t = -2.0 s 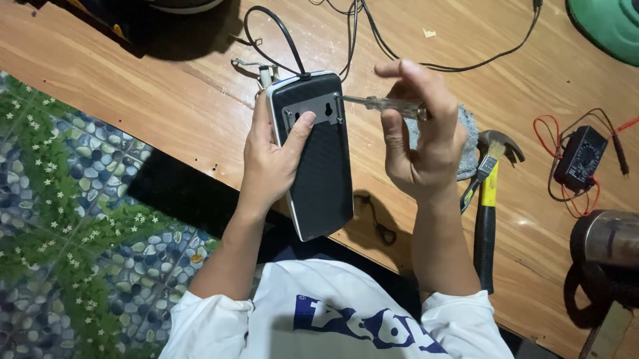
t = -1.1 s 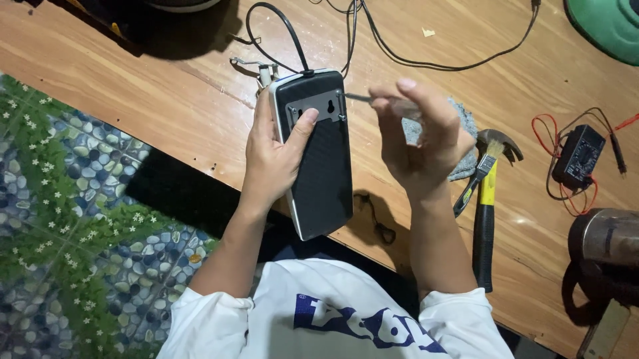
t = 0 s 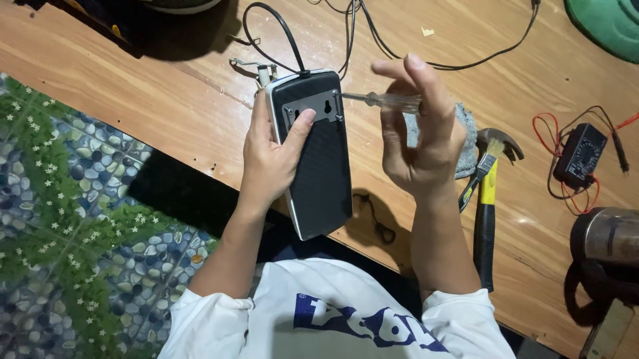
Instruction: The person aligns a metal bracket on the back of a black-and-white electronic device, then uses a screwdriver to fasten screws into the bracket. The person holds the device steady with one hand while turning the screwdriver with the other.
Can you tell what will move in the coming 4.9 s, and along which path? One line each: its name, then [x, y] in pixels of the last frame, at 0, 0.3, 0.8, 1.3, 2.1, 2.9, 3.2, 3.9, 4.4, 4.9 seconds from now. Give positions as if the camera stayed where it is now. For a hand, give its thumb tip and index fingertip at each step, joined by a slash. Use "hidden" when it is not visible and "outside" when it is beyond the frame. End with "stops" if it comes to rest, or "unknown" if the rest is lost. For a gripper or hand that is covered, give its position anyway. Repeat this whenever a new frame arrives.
clear-handled screwdriver: [384, 101] [386, 106] [383, 106] [383, 103] [383, 100] [384, 98] [381, 98] [382, 99] [384, 99] [362, 128]
right hand: [383, 103]/[411, 71] [372, 100]/[403, 85] [370, 101]/[400, 82] [371, 99]/[410, 70] [376, 98]/[411, 64] [381, 94]/[410, 77] [375, 92]/[415, 63] [376, 93]/[403, 77] [380, 90]/[407, 75] [371, 129]/[398, 108]

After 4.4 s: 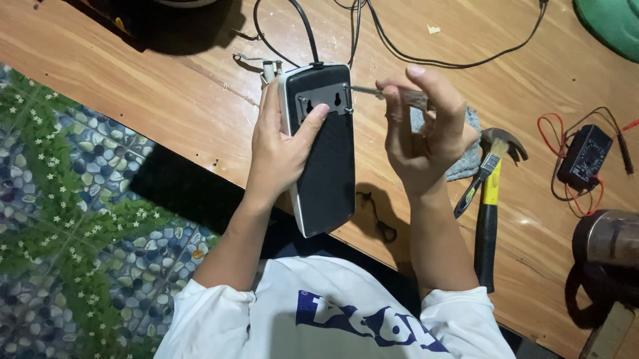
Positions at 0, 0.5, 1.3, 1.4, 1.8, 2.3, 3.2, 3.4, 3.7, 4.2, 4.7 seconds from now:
clear-handled screwdriver: [394, 96] [371, 124] [357, 135] [355, 136] [351, 138] [349, 129] [349, 122] [347, 119] [348, 118] [347, 124] [345, 128]
right hand: [390, 86]/[420, 71] [380, 126]/[410, 104] [369, 138]/[386, 129] [367, 138]/[384, 130] [357, 135]/[356, 121] [345, 124]/[350, 112] [347, 116]/[361, 94] [348, 109]/[374, 90] [359, 114]/[377, 85] [344, 118]/[351, 102] [339, 122]/[370, 101]

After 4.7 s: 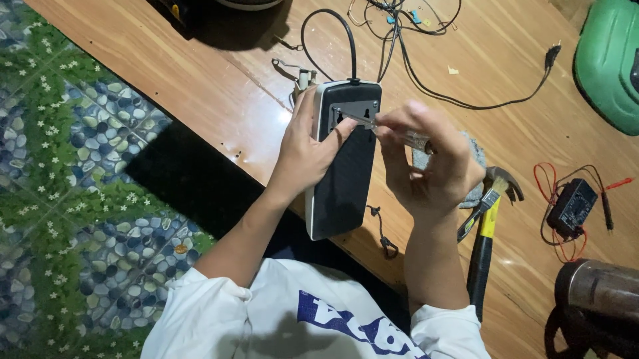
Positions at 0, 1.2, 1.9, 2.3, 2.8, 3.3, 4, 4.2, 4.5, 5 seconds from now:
right hand: [380, 126]/[420, 108] [376, 130]/[418, 119] [389, 128]/[418, 109] [384, 128]/[413, 110] [377, 131]/[406, 112] [377, 131]/[407, 122] [384, 128]/[403, 111] [380, 129]/[399, 122] [381, 122]/[411, 115] [389, 132]/[405, 119]

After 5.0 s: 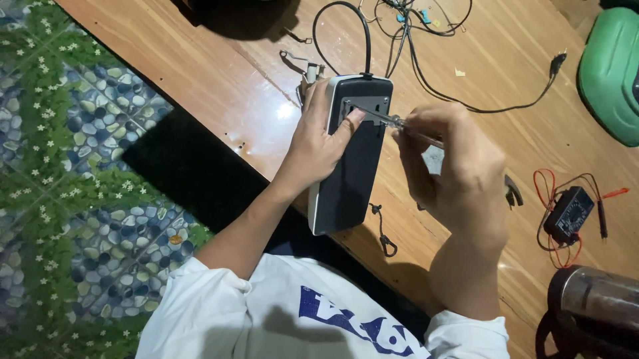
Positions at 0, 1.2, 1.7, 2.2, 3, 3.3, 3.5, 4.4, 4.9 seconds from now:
right hand: [400, 129]/[418, 116] [397, 126]/[414, 113] [396, 111]/[412, 113] [411, 126]/[416, 116] [407, 128]/[407, 119] [408, 125]/[408, 116] [408, 123]/[411, 115] [392, 118]/[410, 123] [391, 129]/[405, 115]

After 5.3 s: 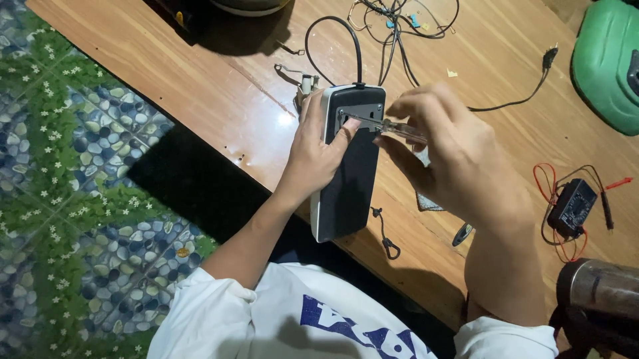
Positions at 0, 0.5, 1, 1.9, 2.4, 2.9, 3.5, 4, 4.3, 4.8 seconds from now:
right hand: [392, 133]/[401, 113] [389, 132]/[398, 120] [384, 127]/[401, 129] [384, 127]/[401, 131] [387, 127]/[392, 125] [381, 126]/[402, 134] [385, 133]/[398, 126] [389, 129]/[393, 125] [378, 126]/[400, 125] [383, 123]/[397, 123]

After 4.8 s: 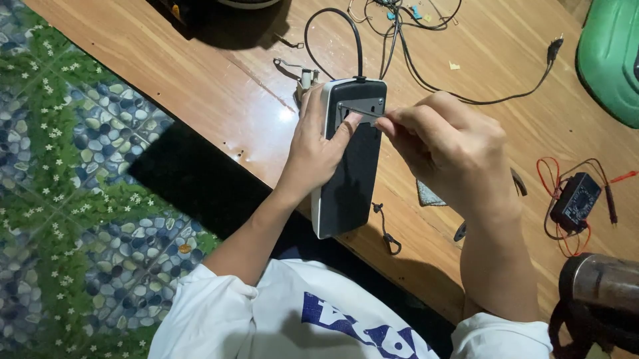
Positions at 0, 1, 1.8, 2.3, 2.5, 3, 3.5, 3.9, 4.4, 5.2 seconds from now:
clear-handled screwdriver: [389, 119] [388, 125] [390, 119] [440, 144] [437, 146] [436, 148] [432, 145] [429, 143] [429, 142] [434, 146]
right hand: [382, 117]/[397, 117] [388, 129]/[395, 118] [381, 117]/[397, 121] [438, 151]/[449, 139] [435, 156]/[446, 143] [432, 161]/[442, 147] [428, 147]/[436, 142] [428, 142]/[440, 144] [428, 139]/[441, 144] [433, 145]/[446, 141]

